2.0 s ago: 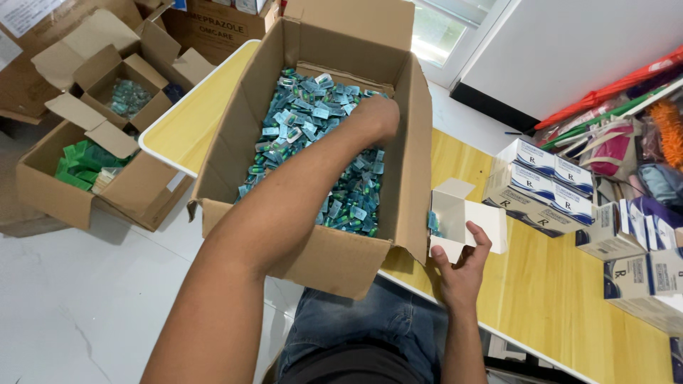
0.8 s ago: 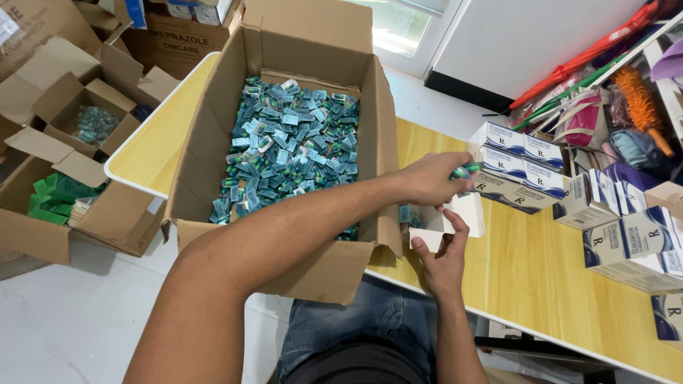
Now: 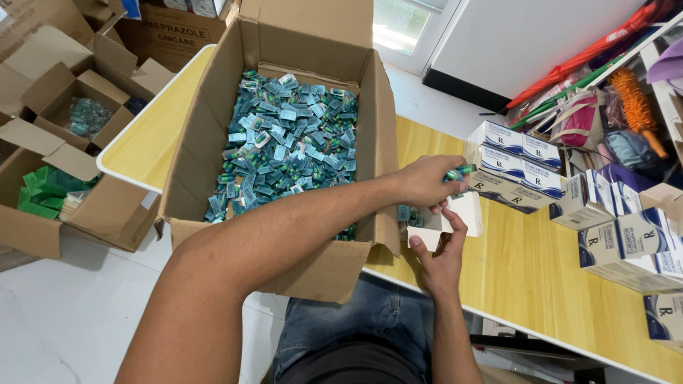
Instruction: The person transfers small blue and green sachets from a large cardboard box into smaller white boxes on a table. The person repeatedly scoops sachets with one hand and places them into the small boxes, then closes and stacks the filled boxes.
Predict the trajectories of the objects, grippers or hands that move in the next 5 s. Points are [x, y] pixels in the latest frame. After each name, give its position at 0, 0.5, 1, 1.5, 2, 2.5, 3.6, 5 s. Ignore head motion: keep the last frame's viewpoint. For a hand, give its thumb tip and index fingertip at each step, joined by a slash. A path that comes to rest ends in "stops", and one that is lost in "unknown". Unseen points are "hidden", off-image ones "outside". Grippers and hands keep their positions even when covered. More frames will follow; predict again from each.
handful of blue and green sachets: [456, 174] [454, 175] [451, 174] [448, 174] [446, 175] [444, 177] [444, 180] [443, 190]
left hand: [462, 187]/[463, 182] [461, 186]/[460, 179] [461, 182]/[458, 174] [462, 183]/[458, 178] [463, 182]/[458, 181] [458, 186]/[456, 186] [462, 192]/[451, 189] [442, 197]/[444, 198]
right hand: [412, 237]/[445, 211] [412, 237]/[445, 212] [412, 238]/[445, 212] [412, 238]/[446, 212] [413, 238]/[446, 212] [413, 239]/[446, 212] [412, 238]/[445, 212] [410, 240]/[461, 205]

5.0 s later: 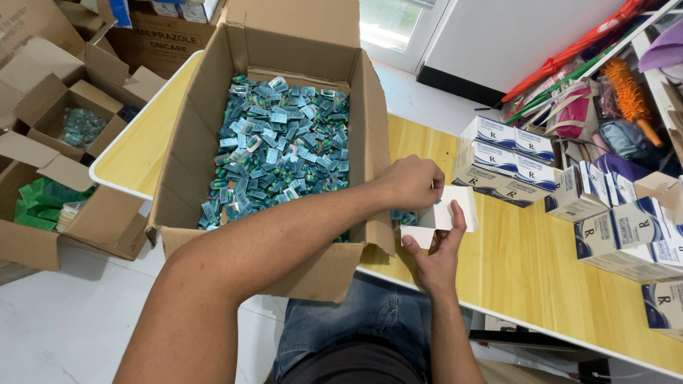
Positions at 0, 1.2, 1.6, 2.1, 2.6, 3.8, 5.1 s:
left hand: [434, 194]/[436, 194] [430, 230]/[449, 205] [520, 293]/[531, 280] [457, 305]/[468, 286] [434, 316]/[450, 295] [352, 140]/[366, 125] [316, 170]/[318, 156]
right hand: [403, 237]/[453, 201] [404, 236]/[444, 207] [414, 240]/[437, 214] [404, 236]/[441, 205] stops

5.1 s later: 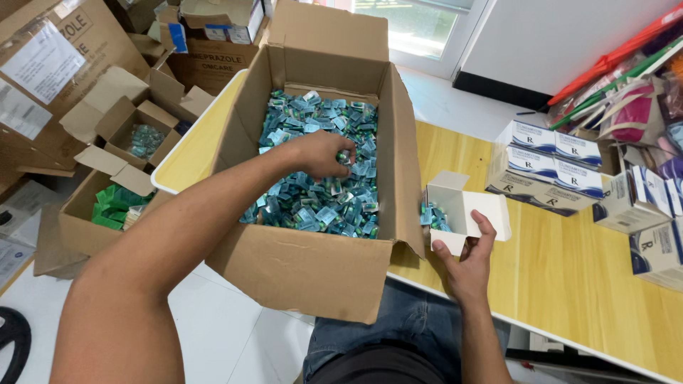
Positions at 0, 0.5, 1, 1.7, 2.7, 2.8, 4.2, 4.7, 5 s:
handful of blue and green sachets: [344, 157] [332, 161] [320, 142] [468, 176] [465, 190] [465, 190] [463, 177] stops
left hand: [348, 178]/[350, 165] [338, 184]/[335, 171] [337, 157]/[334, 156] [493, 182]/[485, 177] [477, 202]/[473, 187] [476, 205]/[471, 191] [478, 195]/[468, 181] [489, 193]/[466, 180] [491, 190]/[466, 180]

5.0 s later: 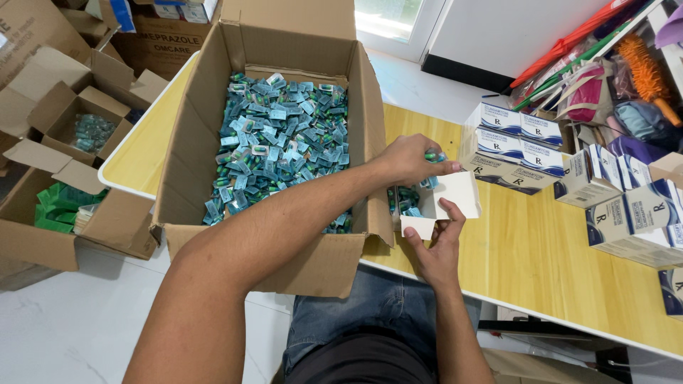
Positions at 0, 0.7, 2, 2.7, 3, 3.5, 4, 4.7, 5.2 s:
left hand: [460, 172]/[435, 163] [450, 169]/[435, 157] [448, 172]/[433, 171] [449, 174]/[432, 169] [448, 175]/[433, 169] [448, 175]/[433, 171] [446, 176]/[434, 173] [447, 179]/[434, 172] [446, 182]/[433, 179]

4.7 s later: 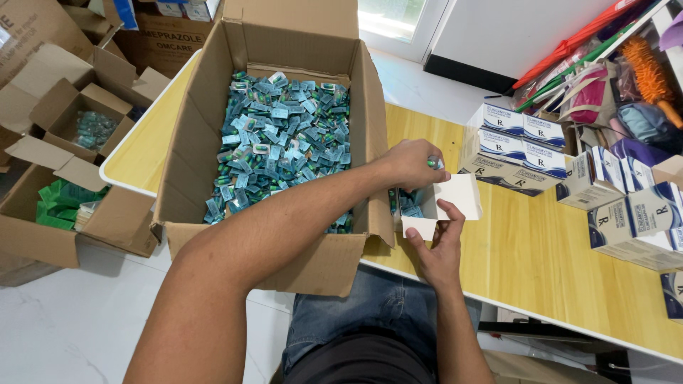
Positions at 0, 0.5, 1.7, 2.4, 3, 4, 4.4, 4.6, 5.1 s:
left hand: [449, 179]/[436, 172] [448, 182]/[435, 179] [449, 183]/[437, 179] [428, 175]/[441, 180] [431, 175]/[436, 172] [443, 183]/[430, 177] [443, 184]/[432, 179] stops

